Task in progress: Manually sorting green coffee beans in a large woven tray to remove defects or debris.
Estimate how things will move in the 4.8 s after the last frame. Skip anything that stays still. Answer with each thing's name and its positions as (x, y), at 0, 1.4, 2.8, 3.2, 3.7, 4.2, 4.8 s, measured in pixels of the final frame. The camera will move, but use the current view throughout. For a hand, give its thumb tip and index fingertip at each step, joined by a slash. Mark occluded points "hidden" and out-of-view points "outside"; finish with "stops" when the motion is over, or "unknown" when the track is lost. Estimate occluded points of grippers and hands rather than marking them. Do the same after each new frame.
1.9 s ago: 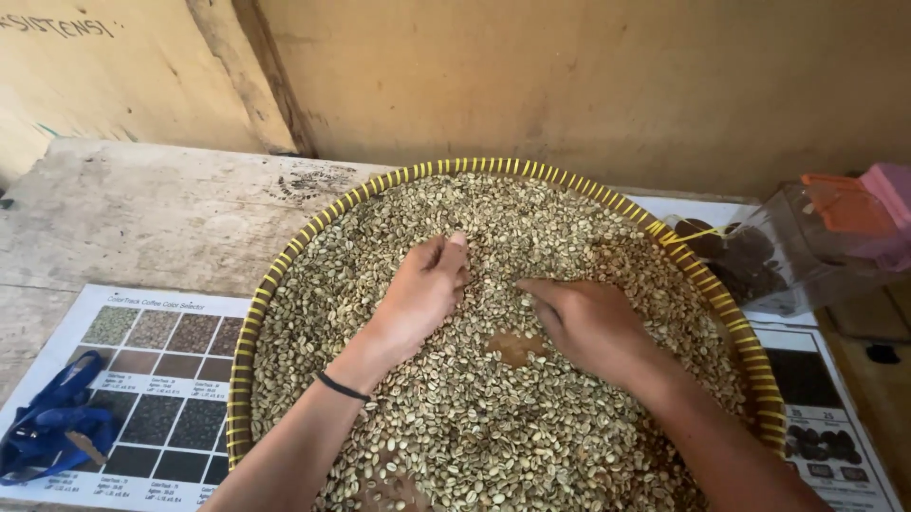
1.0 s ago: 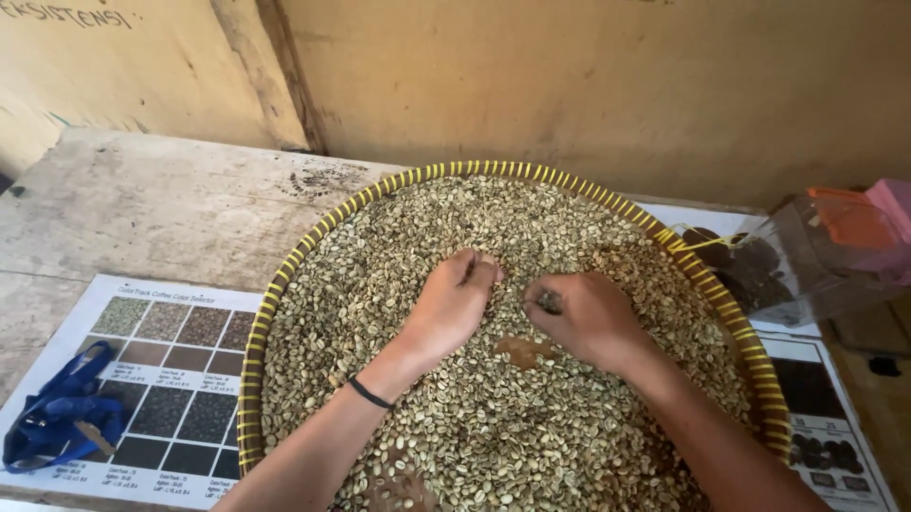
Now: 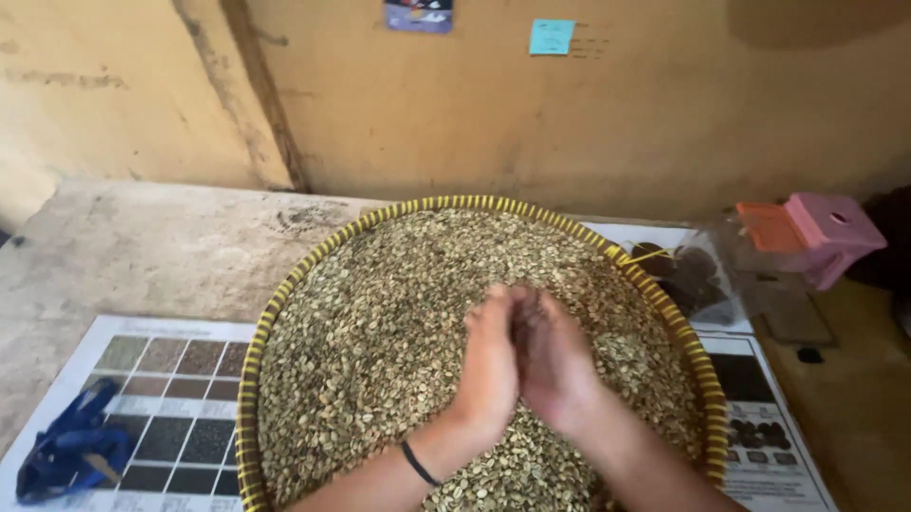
left hand: (503, 291)/(551, 321) (523, 379)/(515, 329) (474, 329)/(475, 293) (499, 351)/(513, 336) (520, 354)/(536, 348) (532, 351)/(537, 353) (531, 358)/(525, 357)
right hand: (537, 293)/(507, 297) (750, 240)/(715, 246) (422, 453)/(429, 363) (588, 339)/(567, 332) (580, 339)/(574, 331) (575, 341)/(588, 342) (598, 320)/(590, 294)

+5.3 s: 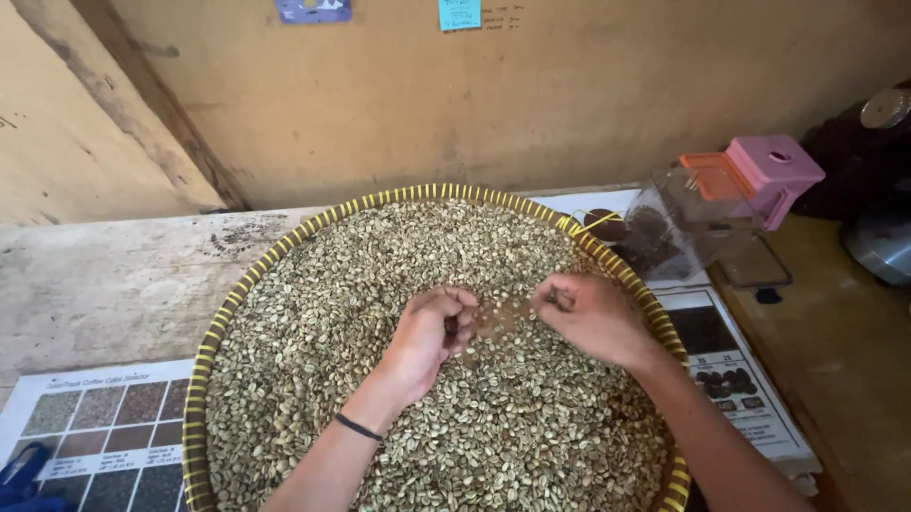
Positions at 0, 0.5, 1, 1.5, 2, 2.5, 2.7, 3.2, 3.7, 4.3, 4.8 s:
left hand: (457, 307)/(471, 303) (455, 307)/(478, 312) (471, 353)/(487, 350) (488, 367)/(494, 364) (438, 299)/(456, 317) (421, 279)/(431, 291) (427, 299)/(437, 311) (448, 354)/(447, 353) (452, 357)/(453, 357) (411, 298)/(424, 313) (410, 323)/(421, 339)
right hand: (546, 312)/(540, 316) (538, 341)/(540, 333) (537, 328)/(536, 332) (532, 300)/(513, 304) (508, 344)/(495, 347) (483, 360)/(470, 361) (474, 362)/(465, 363) (500, 357)/(493, 353) (494, 338)/(484, 346) (480, 370)/(484, 369) (500, 328)/(482, 331)

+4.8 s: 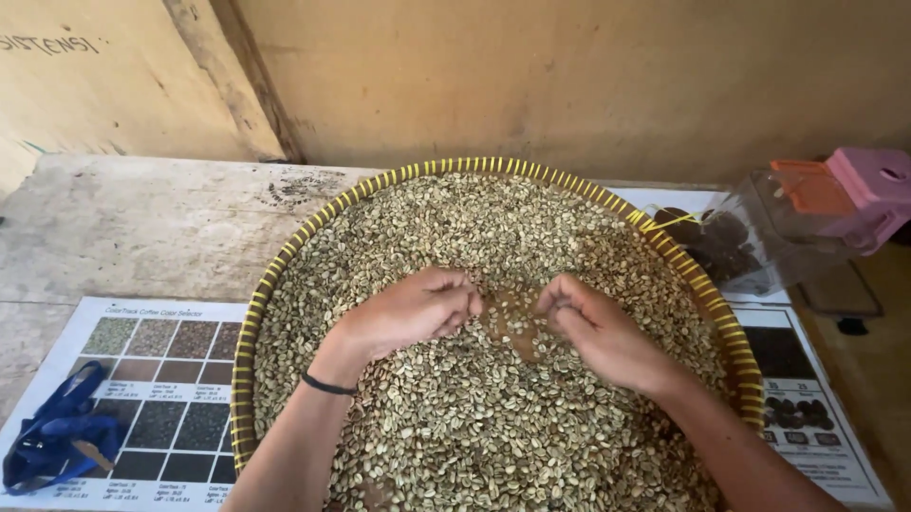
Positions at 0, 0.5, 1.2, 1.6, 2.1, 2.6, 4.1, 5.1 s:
left hand: (469, 300)/(478, 318) (462, 347)/(471, 350) (438, 288)/(451, 308) (431, 277)/(444, 309) (449, 323)/(459, 329) (476, 337)/(477, 336) (469, 357)/(483, 350) (518, 356)/(515, 350)
right hand: (561, 319)/(541, 319) (518, 342)/(507, 345) (493, 333)/(483, 328) (465, 345)/(458, 339) (509, 322)/(505, 325) (525, 326)/(519, 325) (522, 328)/(504, 316) (565, 382)/(552, 356)

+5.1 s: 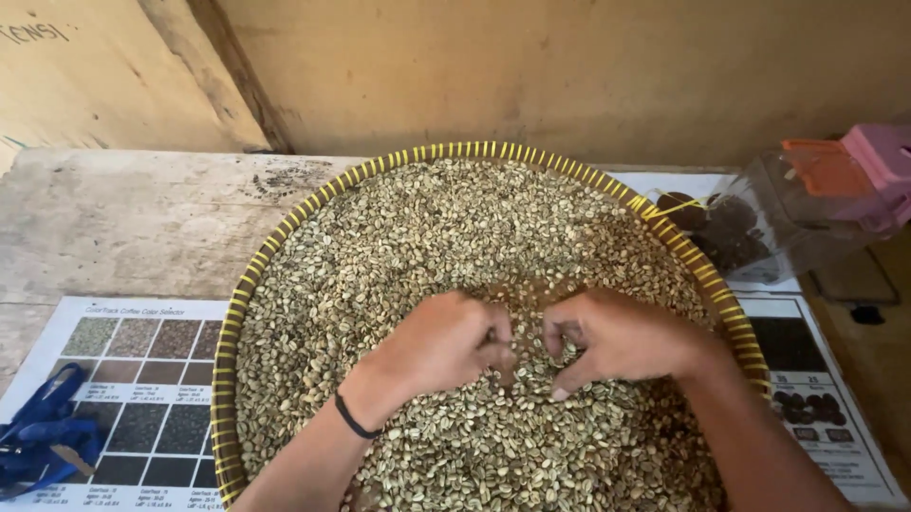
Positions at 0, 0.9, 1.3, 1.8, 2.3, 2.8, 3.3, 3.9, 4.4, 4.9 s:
small bunch of picked coffee beans: hidden (548, 368) (545, 362) hidden hidden hidden hidden hidden (552, 346) (560, 344)
left hand: (511, 355)/(508, 349) (493, 393)/(505, 384) (491, 368)/(487, 368) (482, 310)/(491, 329) (486, 369)/(495, 374) (486, 383)/(478, 389) (485, 304)/(490, 312) (512, 366)/(516, 371) (514, 381)/(515, 375) (522, 380)/(519, 380)
right hand: (561, 382)/(549, 354) (538, 375)/(523, 361) (533, 381)/(517, 367) (519, 394)/(506, 377) (542, 342)/(511, 315) (539, 357)/(508, 344) (536, 350)/(520, 344) (543, 363)/(534, 350) (549, 361)/(537, 333) (568, 337)/(541, 322)

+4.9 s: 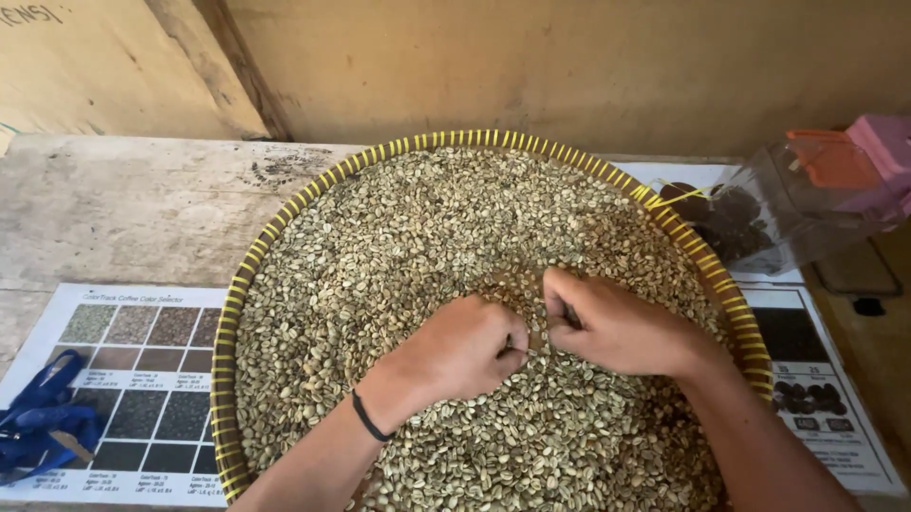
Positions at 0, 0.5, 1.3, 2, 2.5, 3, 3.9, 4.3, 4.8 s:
small bunch of picked coffee beans: (563, 333) (572, 330) hidden hidden (548, 336) (548, 334) (549, 329) (549, 327) (554, 314)
left hand: (524, 368)/(521, 369) (496, 295)/(498, 310) (493, 309)/(497, 326) (476, 327)/(469, 326) (469, 331)/(476, 336) (484, 346)/(490, 342) (480, 332)/(484, 312) (493, 325)/(500, 322) (503, 330)/(499, 328)
right hand: (571, 326)/(544, 312) (563, 345)/(547, 338) (556, 338)/(535, 331) (550, 332)/(527, 312) (533, 348)/(516, 345) (536, 343)/(512, 330) (521, 331)/(502, 324) (529, 319)/(515, 315) (539, 316)/(527, 309)

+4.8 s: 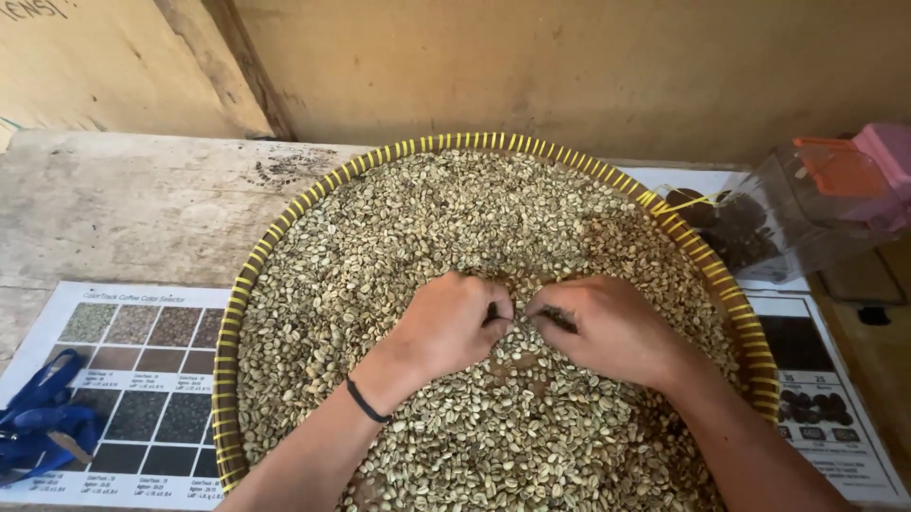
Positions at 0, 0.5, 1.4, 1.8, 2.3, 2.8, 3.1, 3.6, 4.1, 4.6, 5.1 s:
small bunch of picked coffee beans: (558, 317) hidden hidden hidden (552, 306) (556, 323) (562, 321) (559, 329) (548, 336) (543, 331) (548, 325)
left hand: (507, 333)/(503, 331) (494, 284)/(495, 297) (456, 280)/(463, 294) (467, 305)/(473, 307) (481, 333)/(494, 312) (508, 325)/(509, 314) (490, 329)/(498, 317) (507, 343)/(514, 335) (479, 308)/(482, 310) (462, 304)/(467, 306) (458, 311)/(462, 315)
right hand: (543, 319)/(531, 312) (533, 338)/(520, 328) (501, 329)/(471, 305) (545, 317)/(521, 310) (548, 310)/(526, 295) (544, 319)/(528, 312) (550, 325)/(527, 314) (543, 337)/(520, 324) (526, 343)/(513, 339) (520, 337)/(512, 334) (534, 331)/(517, 328)

